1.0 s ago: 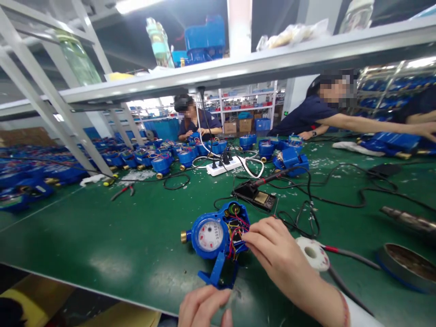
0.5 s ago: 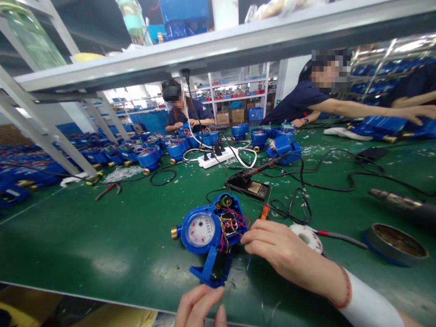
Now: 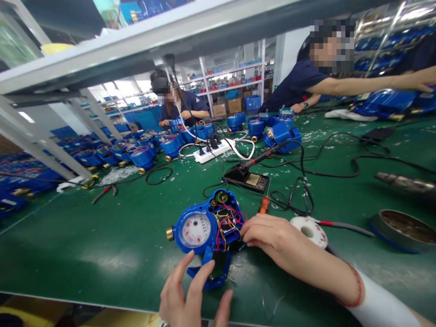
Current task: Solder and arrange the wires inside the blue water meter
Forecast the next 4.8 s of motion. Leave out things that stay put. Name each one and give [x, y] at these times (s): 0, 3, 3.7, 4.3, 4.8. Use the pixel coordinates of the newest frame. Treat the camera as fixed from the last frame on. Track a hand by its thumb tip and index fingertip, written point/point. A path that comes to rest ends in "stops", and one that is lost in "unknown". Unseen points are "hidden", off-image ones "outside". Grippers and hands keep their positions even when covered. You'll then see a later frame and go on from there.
bunch of colored meter wires: [227, 224] [227, 224] [235, 215] [229, 223] [230, 222]
right hand: [249, 237]/[246, 249] [244, 247]/[244, 252] [254, 244]/[256, 250] [251, 257]/[247, 266] [250, 246]/[248, 253]

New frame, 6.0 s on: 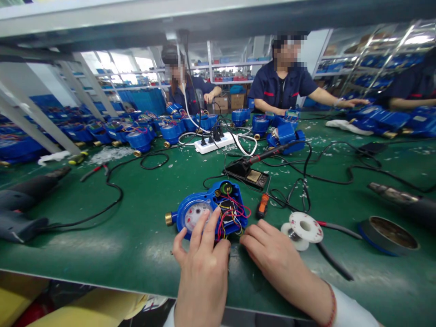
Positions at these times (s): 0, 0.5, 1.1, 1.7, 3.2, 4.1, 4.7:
right hand: [247, 241]/[244, 248] [245, 242]/[244, 245] [248, 240]/[242, 239] [254, 240]/[244, 238] [251, 245]/[247, 243] [248, 244]/[242, 250] [243, 247]/[240, 251]

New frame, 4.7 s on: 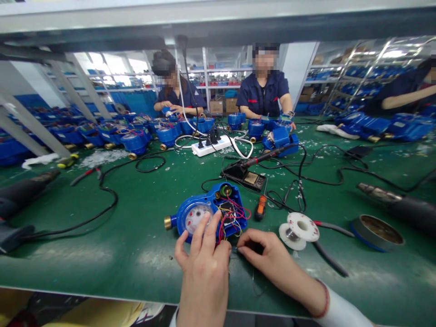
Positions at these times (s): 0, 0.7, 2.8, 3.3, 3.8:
black and red soldering iron: [259, 159] [259, 159] [358, 222] [347, 232] [358, 237]
thin silver solder wire: [258, 293] [258, 293] [258, 293] [258, 293] [291, 305]
left hand: [227, 243]/[232, 252] [228, 245]/[233, 251] [227, 241]/[233, 251] [244, 282]/[248, 267] [253, 298]/[261, 282]
right hand: [243, 249]/[240, 253] [246, 248]/[246, 245] [403, 220]/[386, 220] [367, 238]/[356, 228] [377, 245]/[363, 233]

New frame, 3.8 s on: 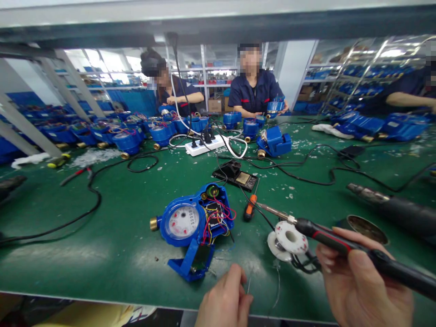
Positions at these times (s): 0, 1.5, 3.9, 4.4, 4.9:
black and red soldering iron: [334, 241] [362, 271] hidden hidden hidden
thin silver solder wire: [272, 307] [282, 303] [256, 313] stops
left hand: [237, 299]/[246, 283] [254, 299]/[268, 300] [218, 242]/[220, 252] [218, 244]/[223, 249] [216, 245]/[222, 248]
right hand: [353, 249]/[342, 236] [394, 283]/[379, 265] unknown

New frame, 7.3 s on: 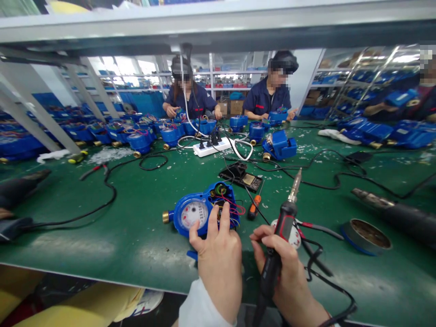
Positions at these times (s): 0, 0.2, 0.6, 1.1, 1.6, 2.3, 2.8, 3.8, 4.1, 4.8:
black and red soldering iron: [281, 234] [289, 233] [319, 235] [349, 243] [308, 244] [268, 245] [283, 243] [252, 229] [257, 228] [253, 226]
left hand: [225, 236]/[234, 236] [228, 237]/[237, 239] [226, 251]/[231, 241] [224, 239]/[229, 247] [220, 237]/[228, 247] [221, 239]/[227, 246] [221, 237]/[227, 245] [221, 239]/[228, 244] stops
right hand: [263, 250]/[261, 242] [263, 250]/[266, 243] [282, 258]/[298, 259] [342, 311]/[330, 288] unknown

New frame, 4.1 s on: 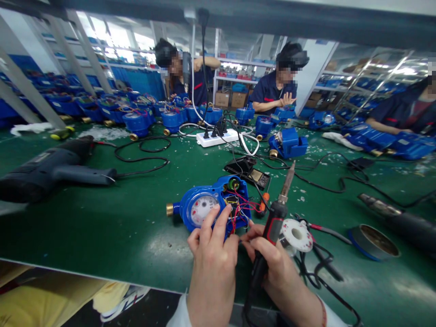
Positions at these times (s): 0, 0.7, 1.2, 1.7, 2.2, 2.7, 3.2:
right hand: [252, 251]/[247, 258] [255, 249]/[245, 253] [256, 252]/[245, 254] [259, 253]/[251, 258] [258, 248]/[244, 252] [261, 248]/[248, 247] [255, 248]/[245, 241]

